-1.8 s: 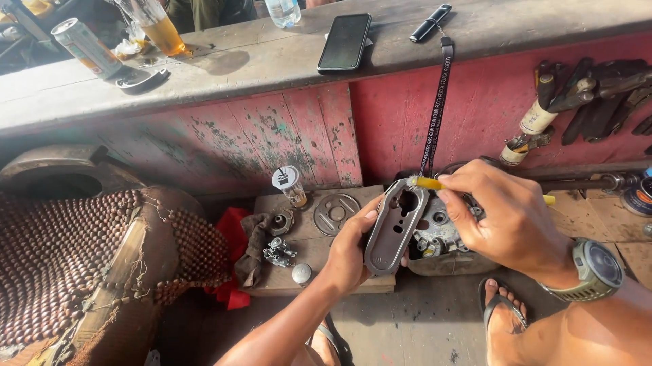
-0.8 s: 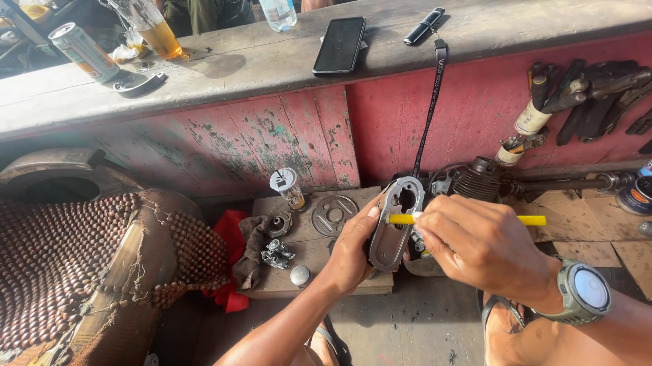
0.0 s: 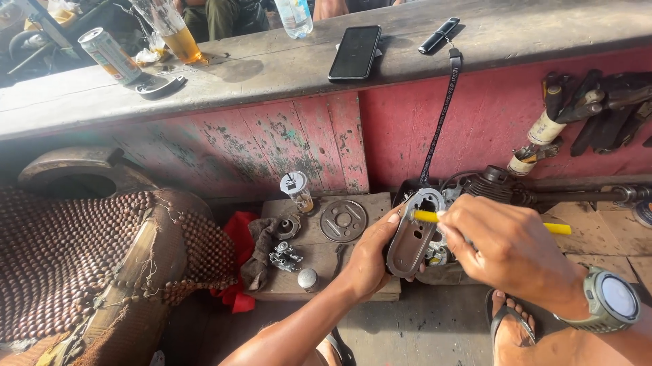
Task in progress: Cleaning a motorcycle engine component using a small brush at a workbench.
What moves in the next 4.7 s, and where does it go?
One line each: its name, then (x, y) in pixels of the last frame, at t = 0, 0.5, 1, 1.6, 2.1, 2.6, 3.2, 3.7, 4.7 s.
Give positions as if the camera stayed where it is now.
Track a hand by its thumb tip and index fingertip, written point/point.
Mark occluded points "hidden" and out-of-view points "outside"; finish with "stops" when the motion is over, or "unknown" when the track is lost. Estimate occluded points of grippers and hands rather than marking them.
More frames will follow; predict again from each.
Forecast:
small yellow brush: (490, 223) (480, 233) (470, 248) (483, 229) (479, 237) (471, 246) (484, 228) (491, 228) (481, 243)
left hand: (398, 214)/(425, 207) (397, 220)/(423, 211) (398, 221)/(427, 216) (397, 221)/(426, 221) (398, 224)/(427, 218) (397, 224)/(426, 215) (402, 227)/(429, 209) (403, 222)/(424, 201) (401, 225)/(425, 201)
right hand: (447, 224)/(451, 229) (434, 236)/(445, 245) (430, 254)/(432, 256) (440, 233)/(444, 236) (434, 242)/(439, 243) (430, 253)/(431, 254) (440, 231)/(445, 236) (448, 227)/(454, 232) (436, 246)/(438, 246)

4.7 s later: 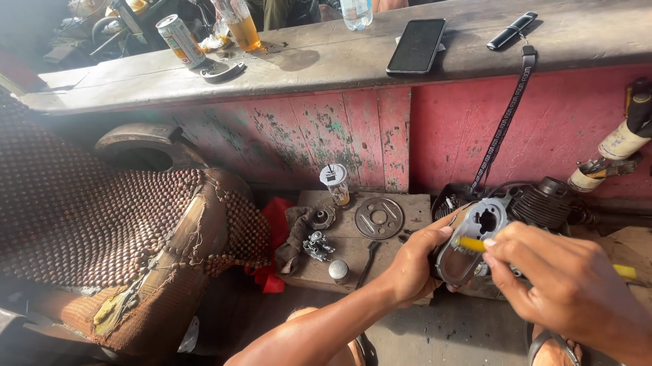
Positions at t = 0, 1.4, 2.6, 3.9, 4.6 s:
oval gray metal engine housing: (469, 243) (451, 237) (461, 241) (459, 240) (466, 246)
small yellow brush: (546, 258) (534, 249) (550, 248) (553, 248) (544, 251)
left hand: (452, 230)/(480, 208) (433, 220)/(451, 197) (446, 224)/(466, 203) (445, 224)/(466, 205) (457, 229)/(479, 210)
right hand: (492, 255)/(494, 255) (483, 244)/(486, 245) (490, 241)/(504, 249) (496, 241)/(508, 252) (483, 259)/(501, 270)

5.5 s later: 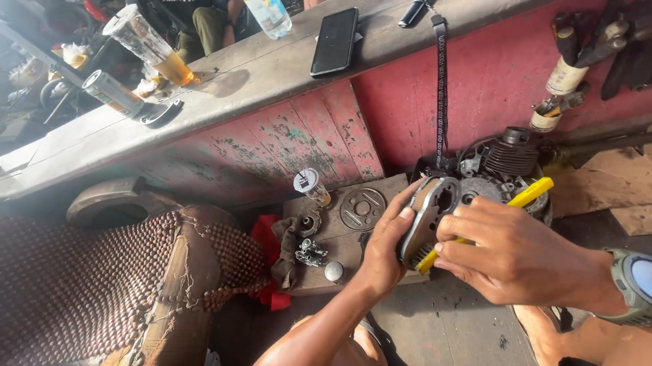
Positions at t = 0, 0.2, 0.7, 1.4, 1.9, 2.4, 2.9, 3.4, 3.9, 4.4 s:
oval gray metal engine housing: (427, 224) (421, 224) (420, 225) (416, 226) (419, 228) (411, 228) (402, 217) (415, 222) (419, 222) (426, 223)
small yellow brush: (485, 226) (482, 224) (483, 220) (491, 204) (485, 208) (507, 180) (499, 196) (491, 228) stops
left hand: (410, 211)/(426, 183) (405, 213)/(419, 182) (403, 214)/(419, 184) (399, 216)/(414, 186) (399, 216)/(415, 186) (396, 216)/(412, 186) (383, 210)/(394, 174) (399, 219)/(404, 183) (404, 220)/(405, 179) (411, 223)/(407, 179)
right hand: (437, 259)/(455, 261) (437, 257)/(453, 258) (440, 252)/(444, 254) (453, 238)/(452, 243) (443, 244)/(449, 246) (478, 209)/(464, 220) (471, 194)/(472, 183) (455, 212)/(464, 211) (458, 211)/(459, 205) (458, 208)/(461, 204)

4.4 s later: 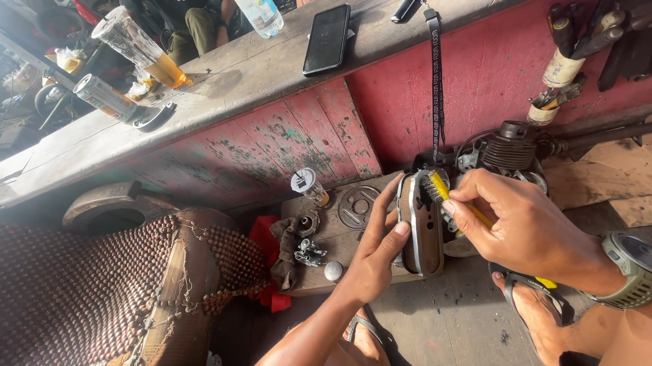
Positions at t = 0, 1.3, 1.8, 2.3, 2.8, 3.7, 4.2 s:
oval gray metal engine housing: (421, 223) (421, 225) (404, 223) (407, 226) stops
small yellow brush: (488, 226) (485, 217) (490, 212) (475, 225) (471, 237) (467, 253) (477, 233)
left hand: (405, 224)/(401, 178) (403, 227)/(403, 180) (386, 214)/(401, 179) (389, 219)/(399, 181) stops
right hand: (453, 207)/(456, 202) (451, 204)/(462, 207) (458, 208)/(462, 202) (436, 223)/(442, 225) (431, 242)/(437, 239) (429, 255)/(434, 252) (438, 233)/(446, 236)

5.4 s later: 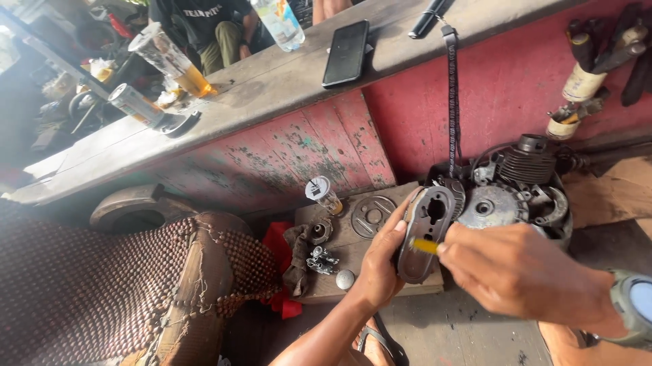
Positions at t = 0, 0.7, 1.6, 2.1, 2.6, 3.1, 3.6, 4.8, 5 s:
small yellow brush: (483, 259) (470, 267) (488, 244) (487, 253) (478, 273) (483, 260) (487, 247) (483, 250) (478, 277)
right hand: (450, 262)/(447, 259) (436, 271)/(436, 269) (452, 236)/(469, 247) (447, 253)/(459, 256) (443, 277)/(451, 278) (448, 260)/(451, 257) (452, 243)/(470, 252) (448, 251)/(450, 251) (442, 278)/(450, 283)

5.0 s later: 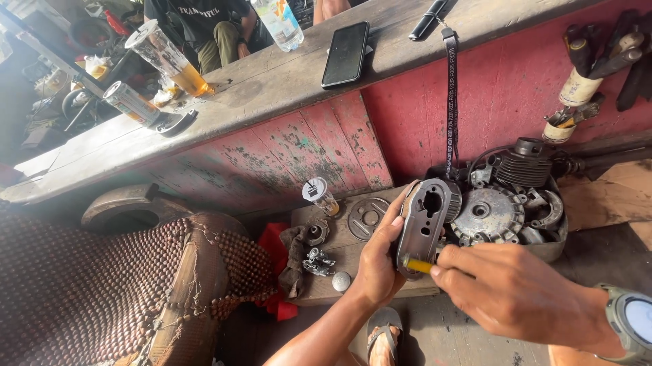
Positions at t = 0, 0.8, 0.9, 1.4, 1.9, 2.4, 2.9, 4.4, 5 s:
small yellow brush: (478, 281) (475, 265) (469, 286) (471, 282) (483, 255) (483, 241) (484, 243) (496, 222) (482, 238)
left hand: (400, 219)/(416, 185) (392, 228)/(408, 194) (390, 226)/(406, 192) (391, 225)/(408, 191) (397, 225)/(416, 195) (394, 225)/(417, 195) (391, 222)/(416, 196) (401, 226)/(425, 206) (398, 226)/(420, 203)
right hand: (441, 282)/(450, 287) (435, 272)/(443, 273) (432, 292)/(440, 295) (433, 284)/(439, 284) (443, 254)/(451, 259) (450, 243)/(453, 246) (453, 252)/(441, 246) (451, 249)/(455, 252) (442, 275)/(443, 267)

